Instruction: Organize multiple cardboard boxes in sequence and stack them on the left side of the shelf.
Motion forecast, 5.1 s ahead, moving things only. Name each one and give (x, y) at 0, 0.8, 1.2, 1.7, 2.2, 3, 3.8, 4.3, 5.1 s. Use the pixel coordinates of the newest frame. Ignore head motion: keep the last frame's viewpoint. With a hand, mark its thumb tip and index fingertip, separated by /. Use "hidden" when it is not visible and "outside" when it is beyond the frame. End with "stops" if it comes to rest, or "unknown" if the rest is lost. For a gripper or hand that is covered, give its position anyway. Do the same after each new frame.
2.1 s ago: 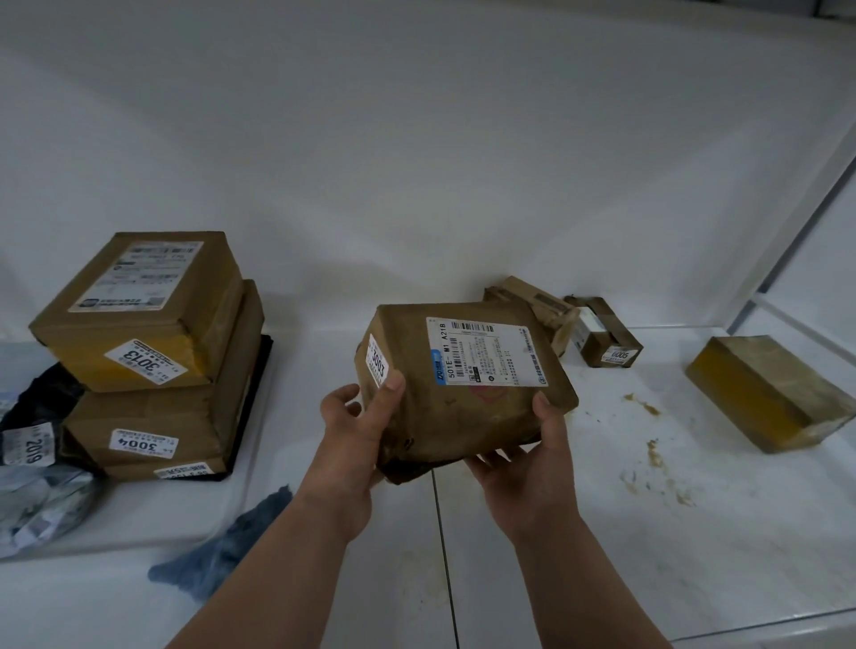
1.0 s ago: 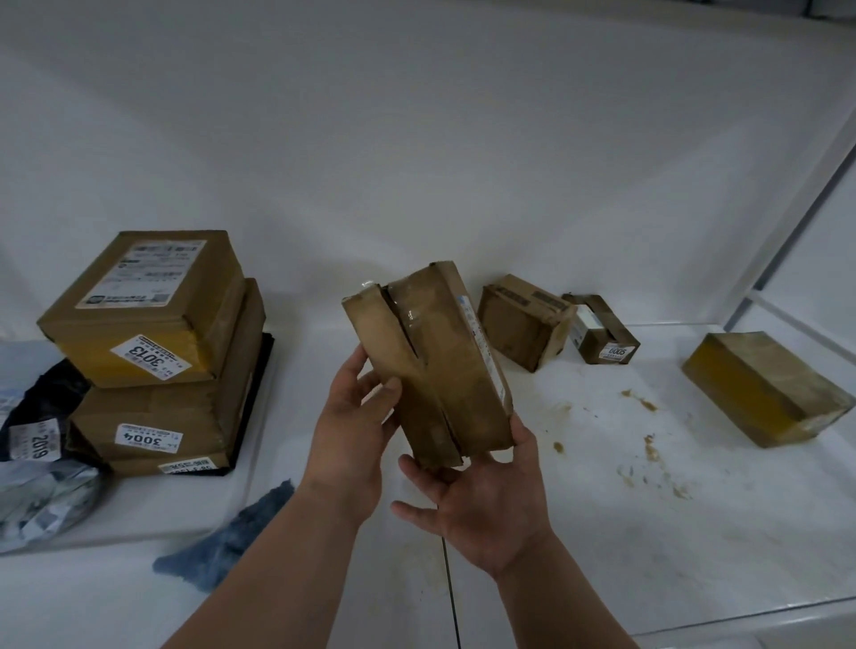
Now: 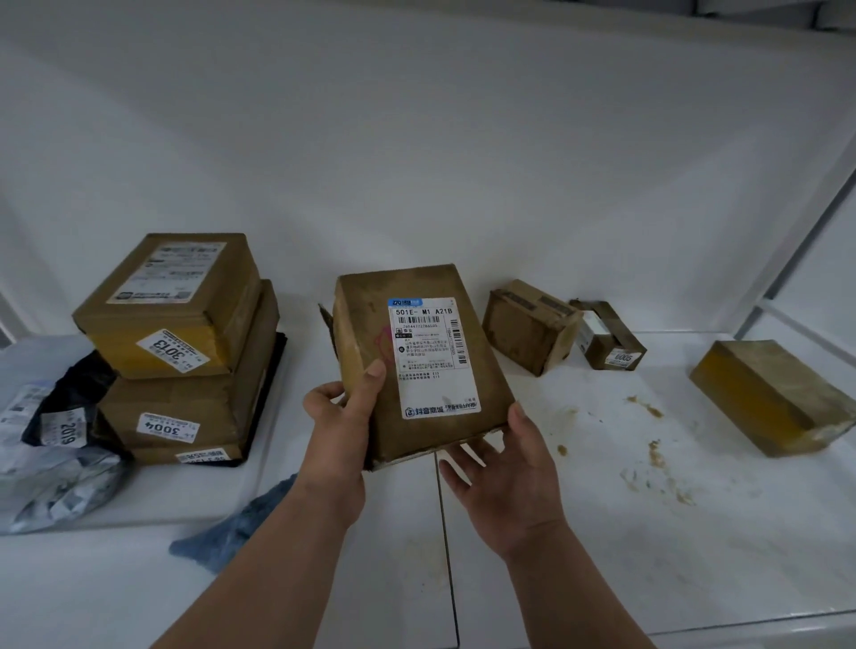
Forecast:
cardboard box with blue-marked label and red stamp: (417, 361) (327, 290) (198, 223) outside outside (11, 341) (32, 346) stops
left hand: (379, 361)/(356, 379) (297, 349)/(294, 321) (135, 289)/(153, 262) outside outside outside outside outside (241, 447)/(251, 460)
right hand: (498, 409)/(468, 403) (415, 367)/(389, 347) (265, 320)/(287, 297) (66, 299)/(86, 264) outside outside/(68, 345) outside/(64, 360) (33, 424)/(31, 433) (250, 442)/(234, 442)

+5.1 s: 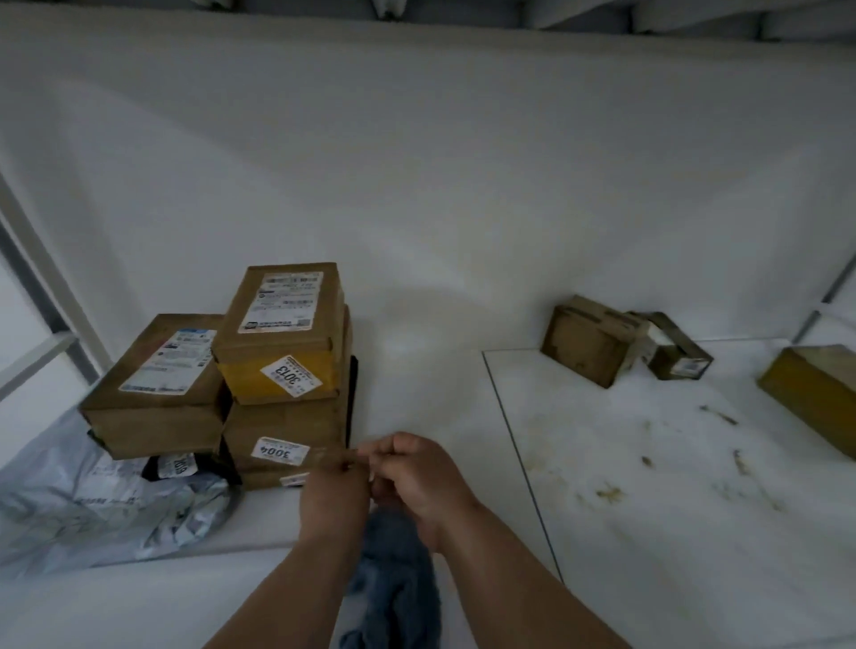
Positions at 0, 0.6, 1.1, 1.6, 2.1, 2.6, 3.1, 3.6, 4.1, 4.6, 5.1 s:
cardboard box with yellow tape and 002 sticker: (816, 395) (816, 395) (816, 395) (810, 402) (797, 414) (754, 415) (684, 391) (651, 410) (667, 385) (676, 386) (655, 395)
left hand: (353, 467)/(367, 480) (608, 444)/(610, 422) (713, 426)/(721, 419) outside/(839, 393) outside (837, 386)/(806, 391) (736, 369)/(713, 380) (684, 392)/(675, 410) (693, 381)/(704, 379) (739, 364)/(748, 371) (709, 386)/(714, 376)
right hand: (372, 462)/(358, 462) (647, 452)/(630, 431) (761, 451)/(744, 428) outside outside outside (846, 379)/(844, 349) (809, 370)/(788, 355) outside/(825, 361) outside/(824, 382) (813, 390)/(782, 377)

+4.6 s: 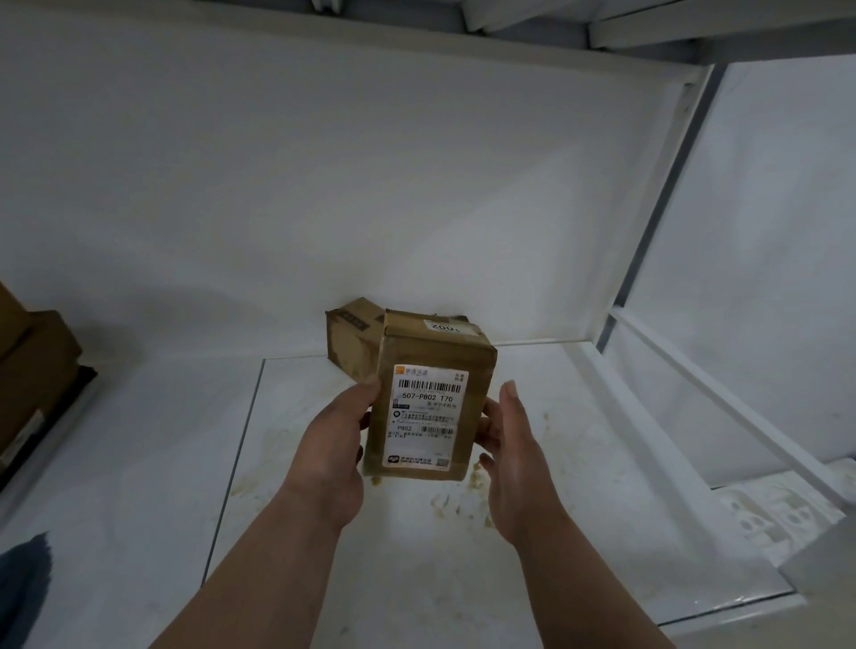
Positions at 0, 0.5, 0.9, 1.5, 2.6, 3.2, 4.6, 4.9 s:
cardboard box with yellow tape and 002 sticker: (428, 396) (408, 407) (351, 427) (344, 396) (117, 493) outside (21, 364) outside
left hand: (376, 381)/(397, 387) (349, 405)/(367, 393) (290, 412)/(316, 410) (278, 448)/(285, 425) outside/(32, 491) outside outside outside
right hand: (501, 387)/(450, 400) (455, 407)/(434, 393) (352, 422)/(391, 406) (344, 432)/(409, 394) (125, 463)/(130, 509) outside outside outside

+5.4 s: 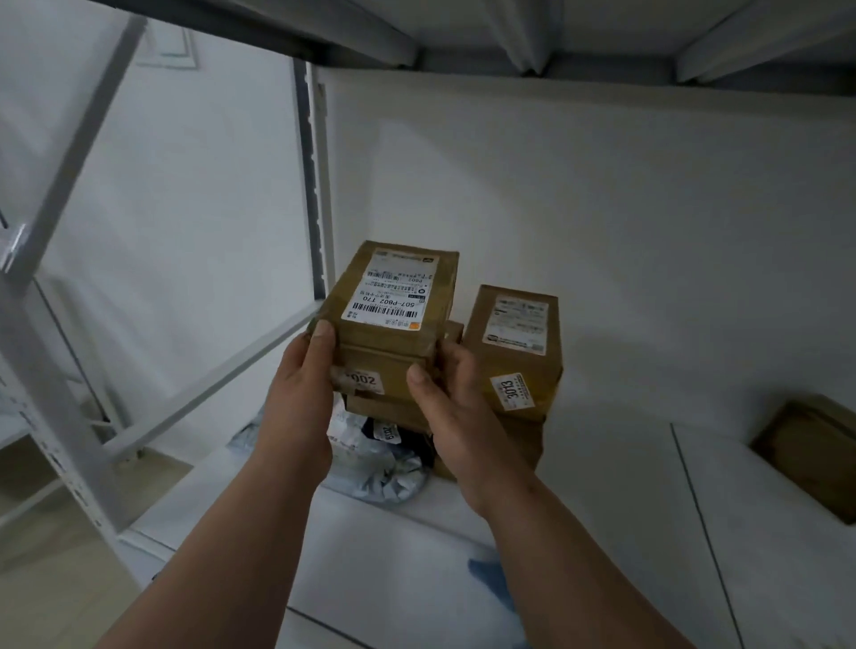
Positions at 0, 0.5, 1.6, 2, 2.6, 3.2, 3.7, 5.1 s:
cardboard box with yellow tape and 002 sticker: (391, 318) (402, 309) (414, 315) stops
small stained cardboard box with 201 sticker: (811, 455) (811, 455) (811, 455) (811, 455) (811, 455) (811, 455) (819, 451) (833, 543)
left hand: (326, 319)/(344, 324) (347, 305)/(363, 305) (505, 453)/(525, 455) (706, 519)/(736, 521) outside/(810, 482) (831, 495)/(805, 482) (830, 487)/(795, 473) (829, 536)/(828, 510)
right hand: (408, 367)/(422, 337) (384, 349)/(434, 306) (518, 457)/(515, 459) (788, 565)/(760, 544) outside outside (851, 459)/outside outside

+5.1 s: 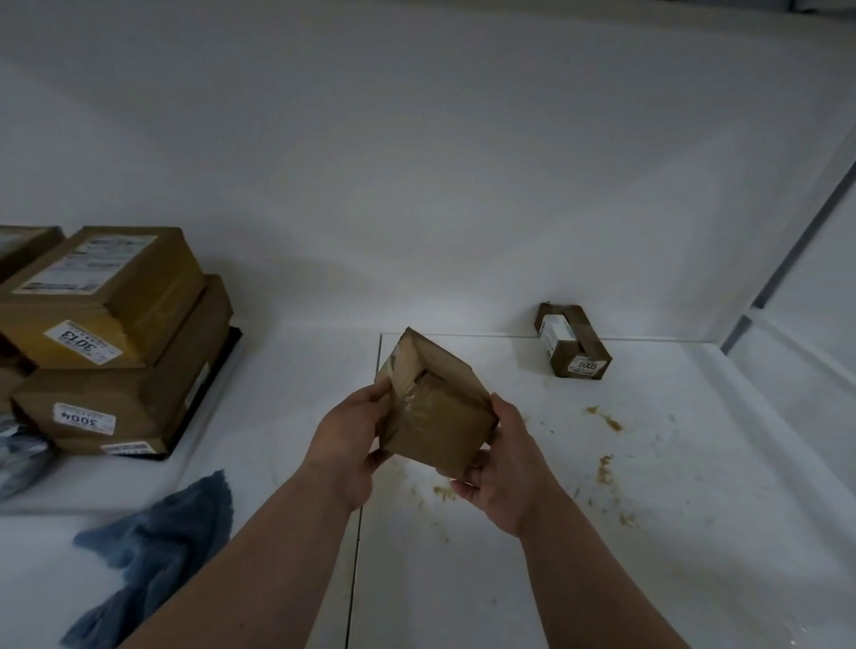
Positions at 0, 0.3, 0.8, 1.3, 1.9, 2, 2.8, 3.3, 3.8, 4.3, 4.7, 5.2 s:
small stained cardboard box with 201 sticker: (436, 403) (432, 400) (364, 379) (347, 398) (343, 398) (343, 396) (322, 411) (324, 414) (313, 410) (291, 410) (242, 412) (189, 419)
left hand: (385, 401)/(395, 378) (391, 400)/(395, 381) (292, 383)/(316, 381) (282, 425)/(307, 401) (282, 402)/(307, 399) (276, 387)/(296, 397) (260, 434)/(290, 409) (275, 404)/(298, 417) (261, 405)/(288, 397) (262, 413)/(288, 400) (230, 422)/(245, 392) (176, 423)/(190, 415)
right hand: (487, 395)/(458, 416) (484, 418)/(443, 428) (396, 428)/(384, 414) (391, 414)/(373, 395) (387, 401)/(371, 393) (389, 400)/(373, 395) (390, 406)/(360, 421) (370, 415)/(359, 410) (354, 420)/(353, 407) (330, 424)/(339, 402) (266, 443)/(293, 408) (226, 455)/(258, 415)

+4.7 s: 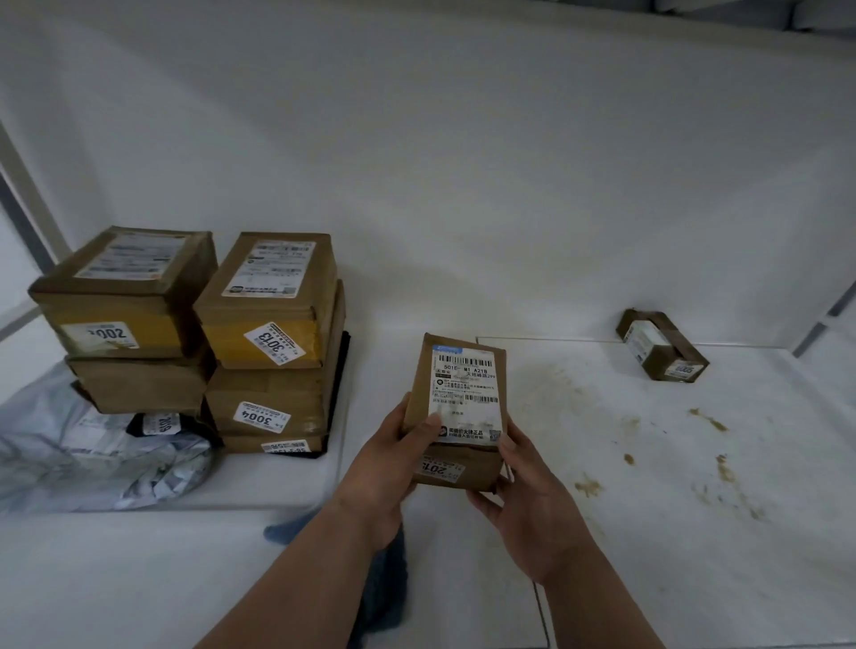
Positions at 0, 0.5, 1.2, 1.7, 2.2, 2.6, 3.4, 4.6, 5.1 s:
small stained cardboard box with 201 sticker: (457, 409) (441, 417) (317, 398) (2, 255) (5, 190) (27, 204) (24, 213) hidden hidden
left hand: (440, 419)/(439, 391) (417, 419)/(406, 412) (264, 410)/(267, 382) outside/(13, 295) outside/(7, 203) (45, 262)/(47, 211) (176, 304)/(203, 299) (638, 358)/(665, 376) (629, 359)/(630, 370)
right hand: (487, 438)/(484, 406) (482, 448)/(475, 412) (378, 446)/(383, 370) (100, 274)/(151, 265) (59, 228)/(82, 196) (44, 258)/(113, 202) (188, 301)/(175, 310) (660, 386)/(656, 381) (655, 393)/(649, 406)

